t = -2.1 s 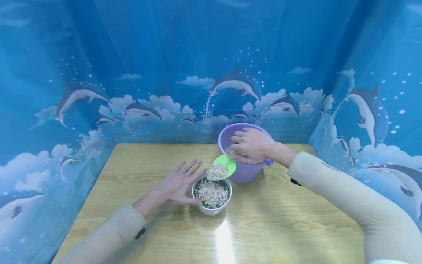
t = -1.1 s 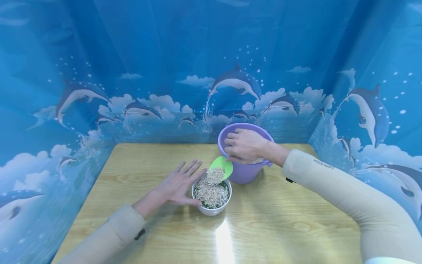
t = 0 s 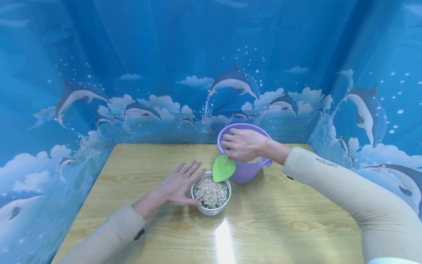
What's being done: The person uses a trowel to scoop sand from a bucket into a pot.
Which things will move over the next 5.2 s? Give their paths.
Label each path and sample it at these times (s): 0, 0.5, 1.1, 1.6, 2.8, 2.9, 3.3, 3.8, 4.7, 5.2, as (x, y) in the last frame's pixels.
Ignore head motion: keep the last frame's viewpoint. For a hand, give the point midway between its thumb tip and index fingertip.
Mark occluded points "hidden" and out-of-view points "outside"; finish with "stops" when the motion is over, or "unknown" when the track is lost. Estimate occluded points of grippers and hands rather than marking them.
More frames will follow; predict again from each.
green leaf-shaped trowel: (225, 166) (226, 166) (229, 163) (238, 153) (249, 144) (249, 145) (247, 146) (245, 147) (246, 140) (244, 141)
right hand: (226, 156) (227, 157) (237, 153) (250, 145) (260, 139) (259, 139) (255, 140) (252, 141) (252, 135) (249, 136)

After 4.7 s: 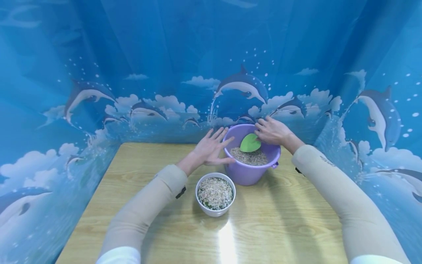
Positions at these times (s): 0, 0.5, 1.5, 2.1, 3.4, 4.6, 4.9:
green leaf-shaped trowel: (252, 142) (250, 142) (246, 148) (246, 150) (245, 156) stops
right hand: (257, 136) (255, 137) (250, 143) (249, 146) (248, 152) (250, 153) (252, 152)

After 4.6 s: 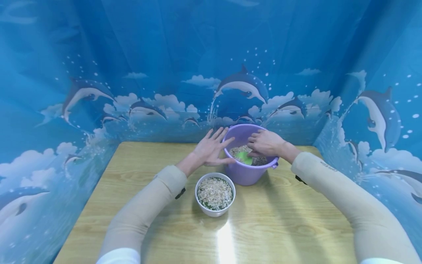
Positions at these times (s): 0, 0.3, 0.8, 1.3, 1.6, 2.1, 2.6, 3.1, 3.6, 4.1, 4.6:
green leaf-shaped trowel: (246, 157) (247, 156) (249, 154) (249, 153) (249, 152) (249, 151) stops
right hand: (250, 154) (252, 152) (256, 151) (259, 149) (259, 149) (259, 148) stops

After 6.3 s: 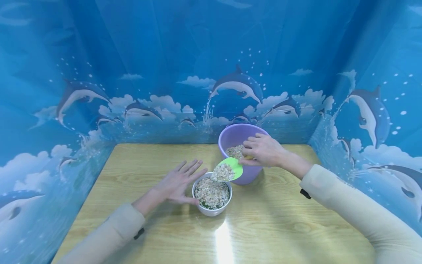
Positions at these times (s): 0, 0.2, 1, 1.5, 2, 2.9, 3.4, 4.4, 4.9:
green leaf-shaped trowel: (233, 168) (231, 171) (226, 176) (224, 176) (223, 176) (219, 177) (218, 177) (223, 181) (225, 182)
right hand: (243, 161) (241, 164) (234, 169) (230, 167) (229, 167) (225, 169) (223, 169) (228, 173) (231, 173)

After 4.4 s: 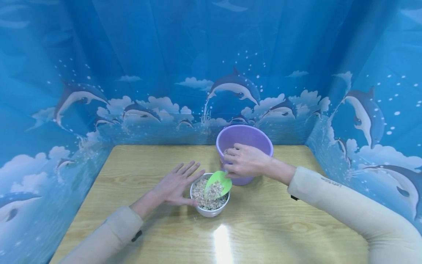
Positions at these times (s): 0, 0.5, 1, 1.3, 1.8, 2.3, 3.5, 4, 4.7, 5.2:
green leaf-shaped trowel: (221, 182) (222, 183) (222, 181) (222, 181) (225, 178) (230, 172) (244, 151) stops
right hand: (226, 173) (229, 174) (228, 172) (229, 171) (234, 168) (243, 164) (259, 147) (260, 143) (259, 143) (256, 143)

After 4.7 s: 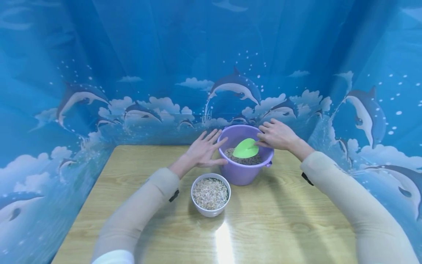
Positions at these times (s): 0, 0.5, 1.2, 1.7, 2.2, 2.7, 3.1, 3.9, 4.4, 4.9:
green leaf-shaped trowel: (249, 147) (248, 148) (249, 145) (250, 143) (248, 144) (245, 145) (243, 147) (237, 152) stops
right hand: (260, 143) (257, 143) (253, 140) (255, 134) (253, 135) (249, 140) (247, 142) (241, 147) stops

